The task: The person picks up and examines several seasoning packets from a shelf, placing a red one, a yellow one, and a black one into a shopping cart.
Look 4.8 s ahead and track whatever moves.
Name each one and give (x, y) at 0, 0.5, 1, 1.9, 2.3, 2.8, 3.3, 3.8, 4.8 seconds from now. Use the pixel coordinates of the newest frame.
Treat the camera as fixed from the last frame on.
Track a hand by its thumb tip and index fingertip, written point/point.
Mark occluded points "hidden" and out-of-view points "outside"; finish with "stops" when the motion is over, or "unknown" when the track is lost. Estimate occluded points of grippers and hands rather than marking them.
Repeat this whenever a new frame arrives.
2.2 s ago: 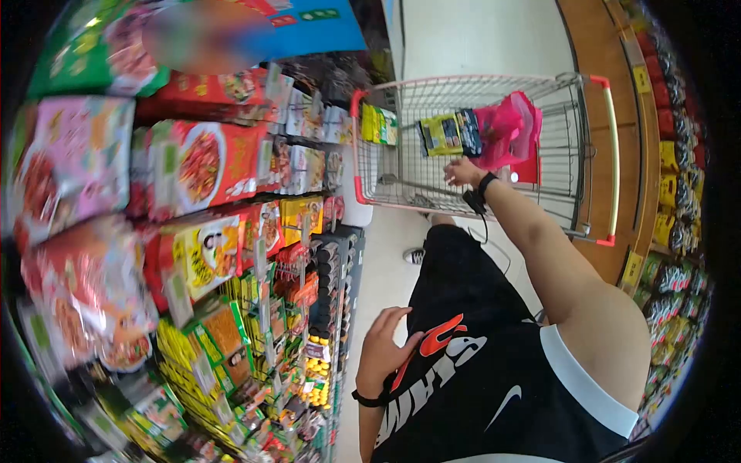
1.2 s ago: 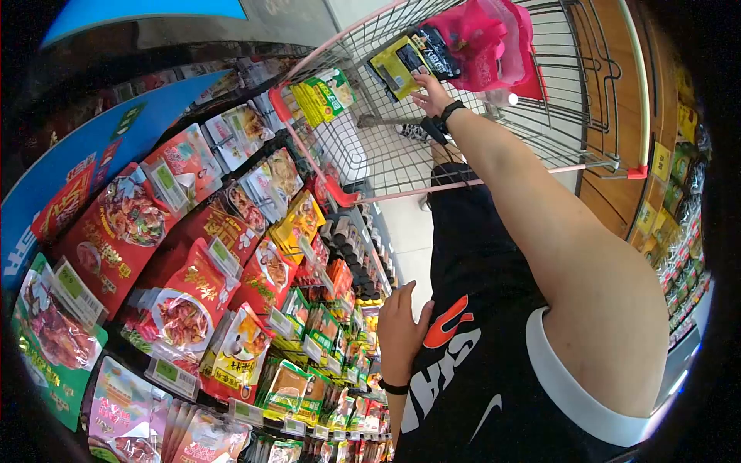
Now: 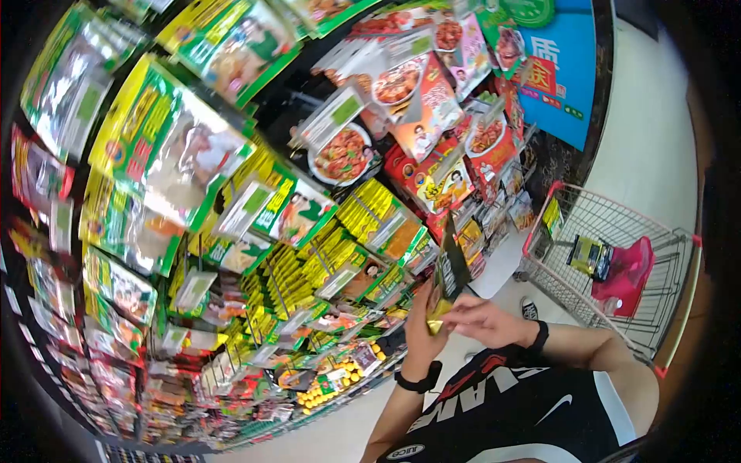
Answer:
black seasoning packet: (447, 272) (373, 320) (375, 294) (364, 183) (365, 187) (373, 189) (383, 194) (387, 187) (350, 172)
left hand: (449, 314)/(429, 285) (388, 354)/(385, 344) (394, 333)/(384, 316) (385, 224)/(369, 213) (392, 225)/(371, 219) (400, 226)/(380, 222) (409, 228)/(385, 223) (414, 234)/(404, 226) (397, 284)/(362, 262)
right hand: (459, 330)/(441, 317) (402, 343)/(397, 334) (409, 331)/(398, 314) (410, 182)/(403, 180) (409, 171)/(394, 165) (410, 167)/(398, 152) (420, 178)/(410, 152) (410, 160)/(403, 150) (358, 214)/(339, 188)

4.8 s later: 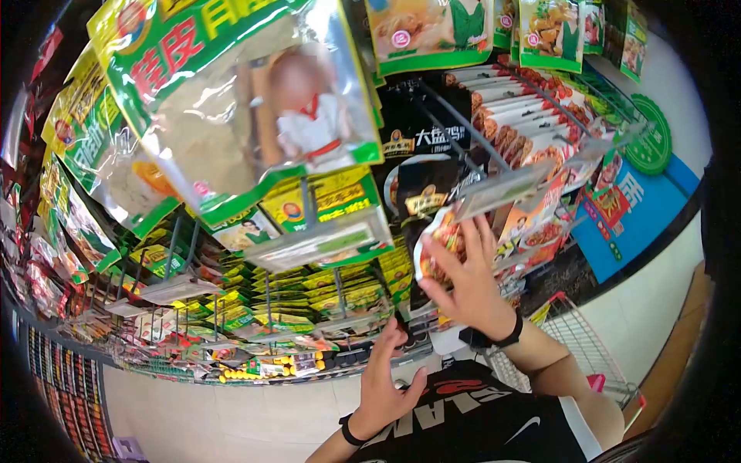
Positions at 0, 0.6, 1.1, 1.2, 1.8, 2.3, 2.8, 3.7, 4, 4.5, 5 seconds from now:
black seasoning packet: (438, 226) (427, 204) (431, 192) (431, 202) stops
black seasoning packet: (548, 365) (548, 365) (548, 365) (548, 365) (548, 365) (548, 365) (551, 367) (556, 357) (568, 347) (499, 395) (405, 379)
left hand: (425, 366)/(401, 332) (366, 424)/(363, 412) (373, 443)/(374, 436) (370, 440)/(371, 433) (442, 444)/(455, 429) (518, 407)/(520, 394) (439, 398)/(436, 398) (433, 415)/(431, 411) (443, 398)/(444, 383) (473, 394)/(472, 381) (408, 411)/(407, 395)
right hand: (426, 281)/(424, 243) (424, 231)/(409, 197) (437, 259)/(428, 243) (451, 296)/(449, 282) (560, 339)/(557, 337) (547, 397)/(545, 401) (547, 379)/(543, 384) (556, 363)/(552, 358) (567, 354)/(562, 348) (533, 434)/(503, 426) (445, 425)/(447, 401)

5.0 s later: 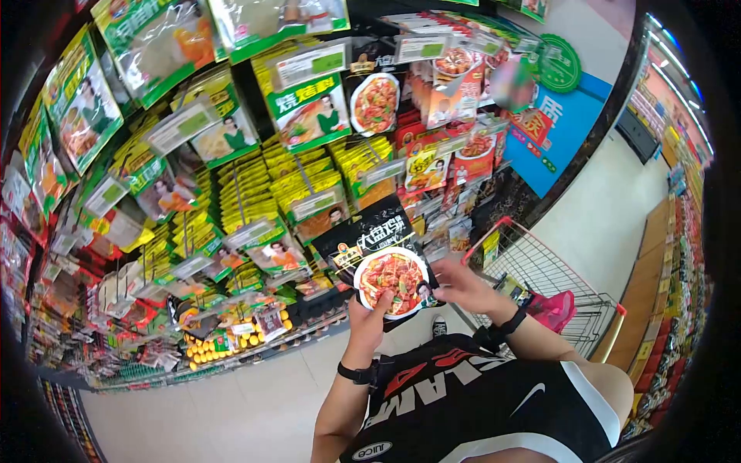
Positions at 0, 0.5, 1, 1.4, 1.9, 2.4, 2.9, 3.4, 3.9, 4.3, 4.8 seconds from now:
black seasoning packet: (379, 262) (374, 265) (392, 201) (394, 142) (397, 138) (395, 121) (403, 130) (398, 130) (389, 136) (390, 120) (385, 105)
left hand: (390, 292)/(384, 277) (401, 315)/(385, 285) (426, 240)/(405, 219) (408, 172)/(398, 167) (409, 155)/(393, 146) (403, 145)/(377, 139) (407, 160)/(379, 149) (407, 160)/(381, 148) (393, 168)/(377, 163) (403, 153)/(372, 138) (381, 223)/(357, 181)
right hand: (432, 293)/(425, 272) (402, 288)/(399, 263) (427, 213)/(424, 185) (431, 161)/(435, 131) (430, 145)/(424, 123) (429, 120)/(422, 102) (433, 126)/(429, 105) (429, 133)/(430, 112) (412, 156)/(407, 141) (400, 146)/(388, 125) (396, 120)/(383, 91)

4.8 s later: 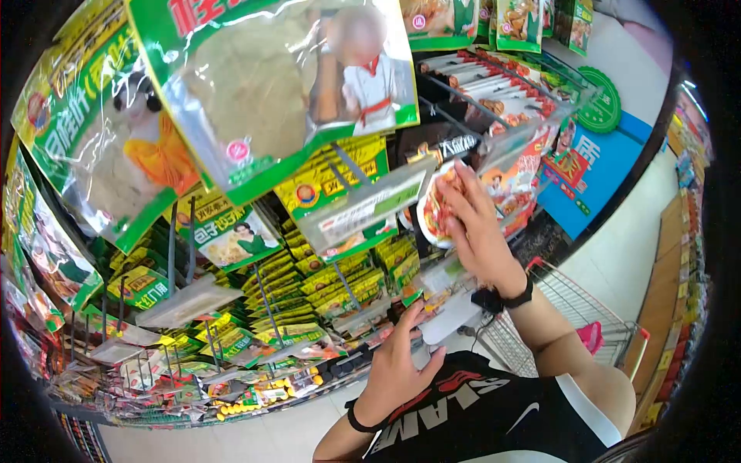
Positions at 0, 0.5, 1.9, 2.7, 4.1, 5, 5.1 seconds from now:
black seasoning packet: (543, 328) (543, 328) (543, 328) (544, 328) (535, 301) (440, 355) (443, 353)
left hand: (443, 347)/(415, 303) (440, 411)/(441, 394) (559, 401)/(574, 372) (583, 363)/(590, 352) (515, 343)/(509, 310) (458, 387)/(444, 364) (463, 387)/(449, 362)
right hand: (456, 219)/(443, 184) (426, 225)/(411, 185) (557, 303)/(555, 299) (541, 343)/(537, 348) (562, 332)/(543, 334) (476, 386)/(477, 365) (476, 381)/(477, 361)

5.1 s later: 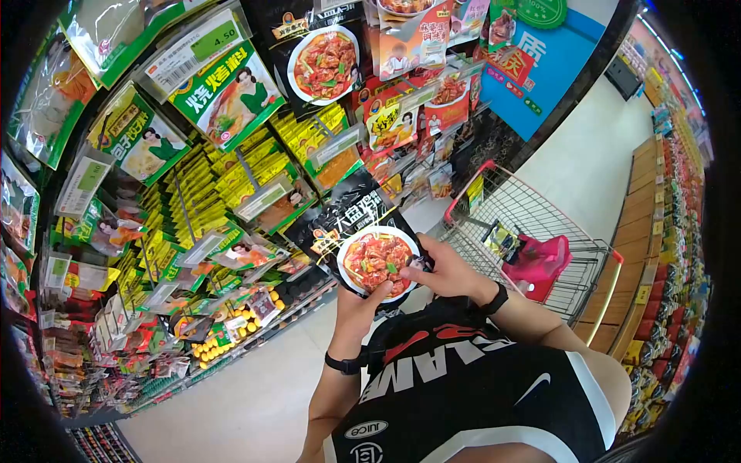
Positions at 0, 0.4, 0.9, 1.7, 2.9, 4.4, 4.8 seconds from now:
black seasoning packet: (361, 241) (377, 224) (370, 148) (355, 69) (355, 67) (333, 60) (318, 55)
left hand: (390, 281)/(372, 252) (403, 267)/(383, 233) (392, 198)/(376, 176) (358, 127)/(331, 122) (361, 101)/(354, 98) (340, 128)/(309, 105) (355, 252)/(344, 243)
right hand: (403, 274)/(403, 250) (413, 262)/(408, 243) (402, 198)/(393, 188) (387, 125)/(377, 119) (390, 105)/(376, 96) (353, 125)/(329, 88) (330, 99)/(312, 75)

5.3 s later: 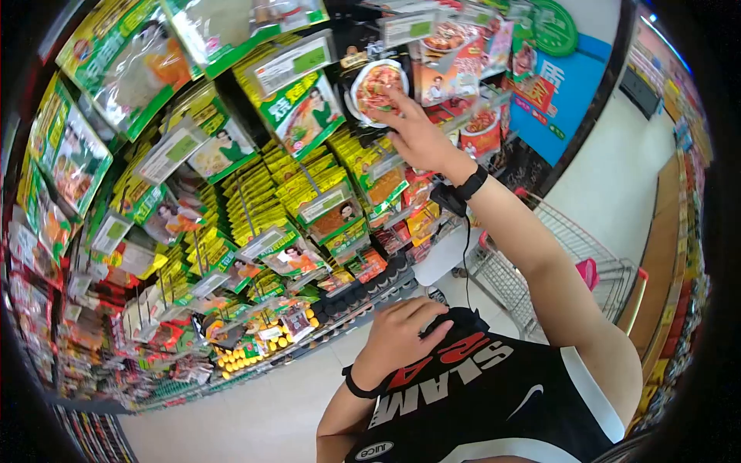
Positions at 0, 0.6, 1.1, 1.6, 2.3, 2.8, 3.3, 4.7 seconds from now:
black seasoning packet: hidden (534, 268) (534, 268) (534, 268) (535, 267) (544, 252) (446, 246) (398, 186)
left hand: (447, 322)/(441, 312) (473, 379)/(488, 354) (490, 357)/(505, 333) (527, 314)/(532, 299) (544, 288)/(546, 284) (526, 297)/(529, 291) (480, 272)/(461, 238) (420, 236)/(410, 225)
right hand: (393, 132)/(377, 113) (527, 313)/(525, 310) (541, 289)/(540, 288) (538, 281)/(535, 287) (540, 273)/(535, 281) (550, 258)/(546, 255) (506, 280)/(474, 290) (437, 191)/(432, 172)

